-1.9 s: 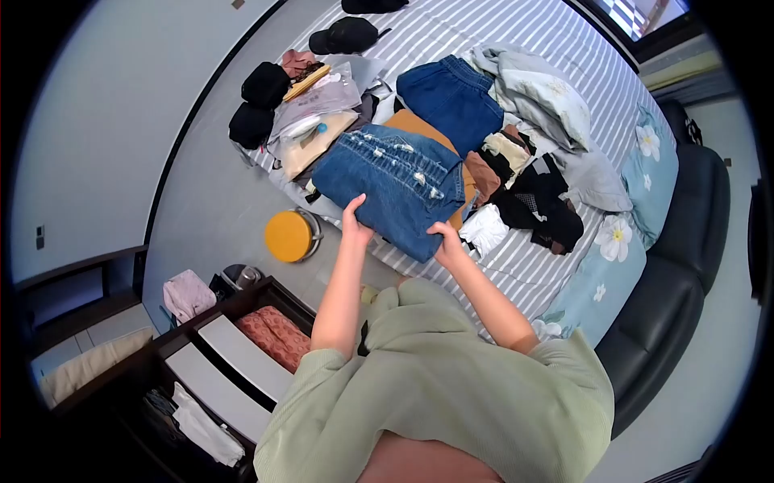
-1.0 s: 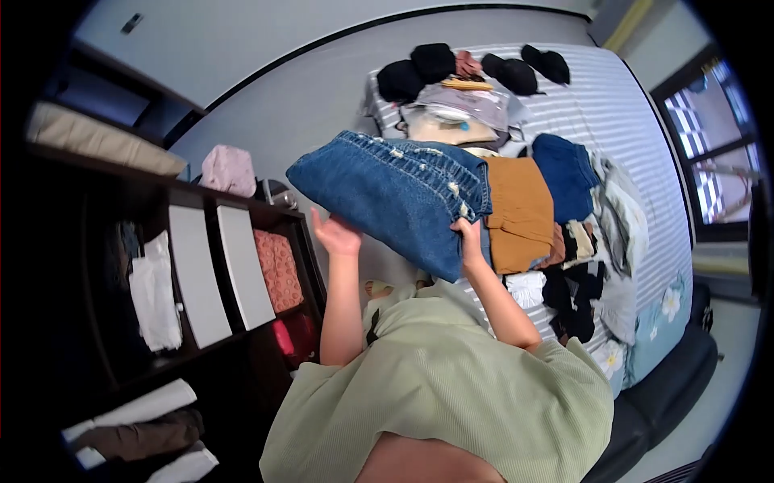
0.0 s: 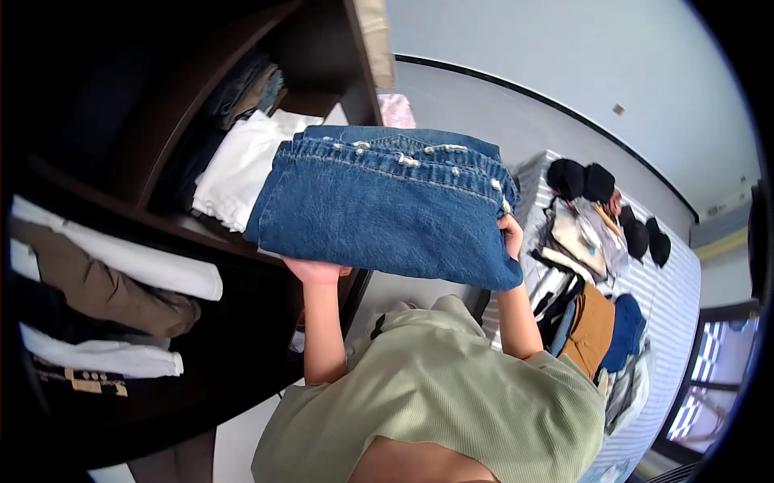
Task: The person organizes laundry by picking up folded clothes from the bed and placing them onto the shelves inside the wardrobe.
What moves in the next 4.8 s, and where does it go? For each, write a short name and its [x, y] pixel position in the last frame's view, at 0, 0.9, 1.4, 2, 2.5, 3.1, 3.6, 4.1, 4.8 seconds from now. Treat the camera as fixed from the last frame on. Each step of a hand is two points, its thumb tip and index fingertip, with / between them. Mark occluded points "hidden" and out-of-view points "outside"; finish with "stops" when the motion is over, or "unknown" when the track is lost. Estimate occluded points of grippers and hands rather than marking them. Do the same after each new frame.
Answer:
distressed blue jeans: [387, 210] [225, 81] [172, 92] [160, 89] [127, 121] [119, 128] [119, 131] [131, 130] [131, 130]
left hand: [273, 231]/[297, 201] [136, 104]/[139, 103] [149, 104]/[143, 94] [169, 150]/[159, 106] [132, 175]/[127, 158] [135, 162]/[127, 149] [138, 158]/[125, 151] [154, 151]/[147, 145] [244, 190]/[234, 177]
right hand: [498, 223]/[479, 206] [338, 62]/[327, 53] [193, 102]/[184, 117] [217, 96]/[177, 90] [162, 132]/[140, 122] [153, 127]/[135, 138] [146, 131]/[129, 138] [158, 143]/[150, 139] [251, 178]/[239, 166]

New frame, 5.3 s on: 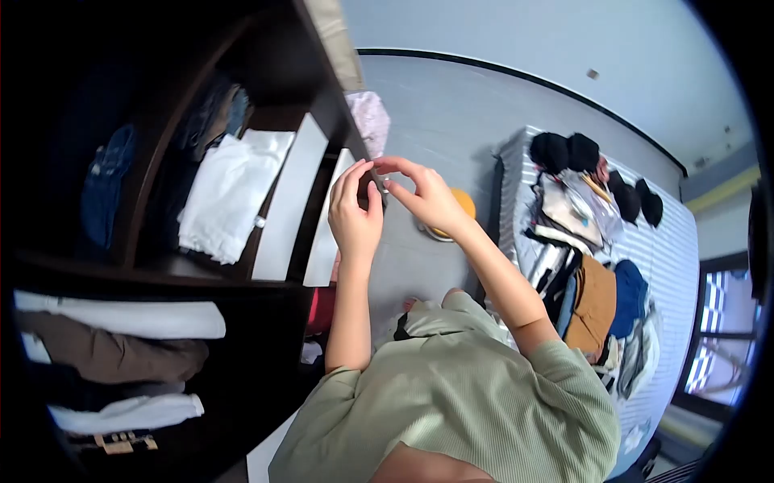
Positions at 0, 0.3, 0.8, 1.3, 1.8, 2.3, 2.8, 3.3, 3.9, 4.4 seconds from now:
mustard brown shorts: [593, 305] [593, 305] [593, 305] [593, 305] [594, 308] [607, 312] [618, 307] [592, 279] [498, 253] [360, 232]
left hand: [371, 183]/[370, 165] [480, 192]/[482, 177] [582, 280]/[588, 272] [589, 316]/[582, 307] [588, 302]/[576, 305] [606, 294]/[601, 295] [613, 297]/[609, 287] [570, 276]/[567, 257] [457, 283]/[454, 239] [322, 275]/[315, 220]
right hand: [391, 185]/[380, 162] [484, 217]/[481, 197] [578, 300]/[583, 287] [601, 338]/[606, 331] [602, 332]/[605, 336] [616, 332]/[619, 323] [626, 334]/[637, 313] [618, 303]/[626, 272] [557, 269]/[559, 223] [448, 232]/[442, 181]

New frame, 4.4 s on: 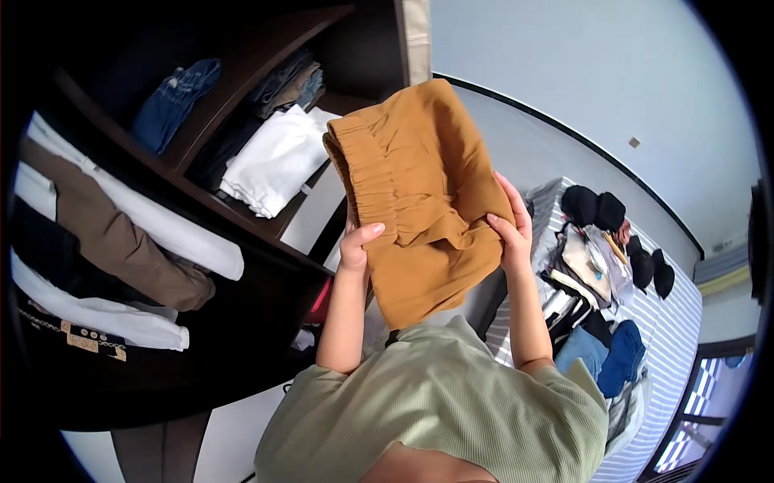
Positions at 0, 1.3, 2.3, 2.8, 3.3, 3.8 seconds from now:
mustard brown shorts: [417, 199] [248, 46] [171, 98] stops
left hand: [374, 227]/[378, 182] [209, 49]/[191, 40] [150, 90]/[130, 102] [144, 106]/[137, 96] [175, 125]/[169, 95] [186, 113]/[171, 102]
right hand: [490, 219]/[493, 177] outside [191, 63]/[187, 67] [187, 67]/[184, 64] [202, 94]/[176, 71] [209, 86]/[192, 66]

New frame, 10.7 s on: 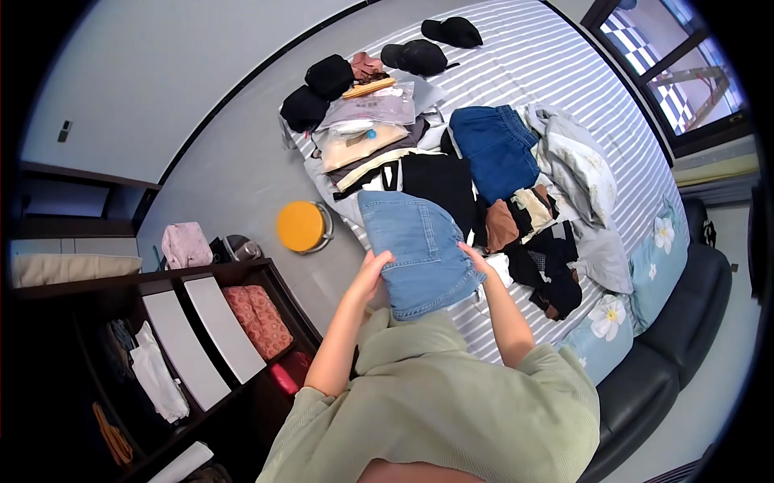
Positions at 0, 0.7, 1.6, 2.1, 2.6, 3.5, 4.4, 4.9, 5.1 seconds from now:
light blue denim shorts: [418, 251] [253, 277] [182, 347] [146, 357] [117, 353] [89, 413] [97, 439] [105, 439] [103, 442]
left hand: [390, 256]/[390, 248] [221, 357]/[230, 311] [182, 374]/[170, 360] [165, 393]/[149, 385] [139, 374]/[131, 391] [102, 430]/[99, 444] [87, 422]/[100, 453] [99, 454]/[116, 471] [107, 456]/[112, 476]
right hand: [459, 243]/[449, 246] [324, 264]/[313, 253] [211, 343]/[205, 314] [166, 338]/[156, 314] [127, 322]/[116, 309] [83, 387]/[73, 378] [79, 418]/[80, 418] [93, 428]/[98, 429] [87, 427]/[90, 427]

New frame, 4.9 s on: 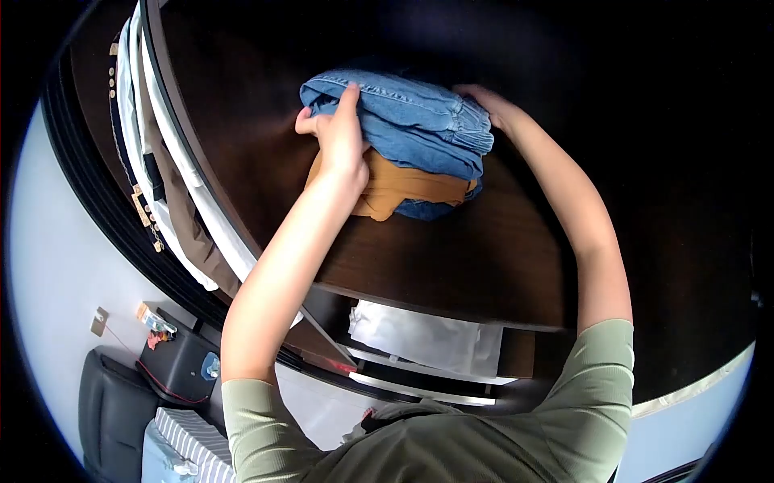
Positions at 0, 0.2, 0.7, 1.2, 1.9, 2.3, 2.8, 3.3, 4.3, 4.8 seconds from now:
light blue denim shorts: [405, 115] [407, 93] [414, 108] [405, 105] [409, 115] [409, 115] [409, 115] [409, 115] [409, 115] hidden
left hand: [357, 85]/[310, 101] [362, 92]/[309, 68] [393, 102]/[377, 96] [393, 114]/[378, 93] [401, 186]/[396, 152] [364, 238]/[368, 220] [369, 345]/[378, 341] outside outside outside
right hand: [449, 86]/[443, 93] [458, 67]/[456, 71] [412, 81]/[415, 66] [400, 121]/[414, 92] [445, 180]/[442, 145] [402, 232]/[404, 217] [408, 382]/[413, 365] outside outside outside

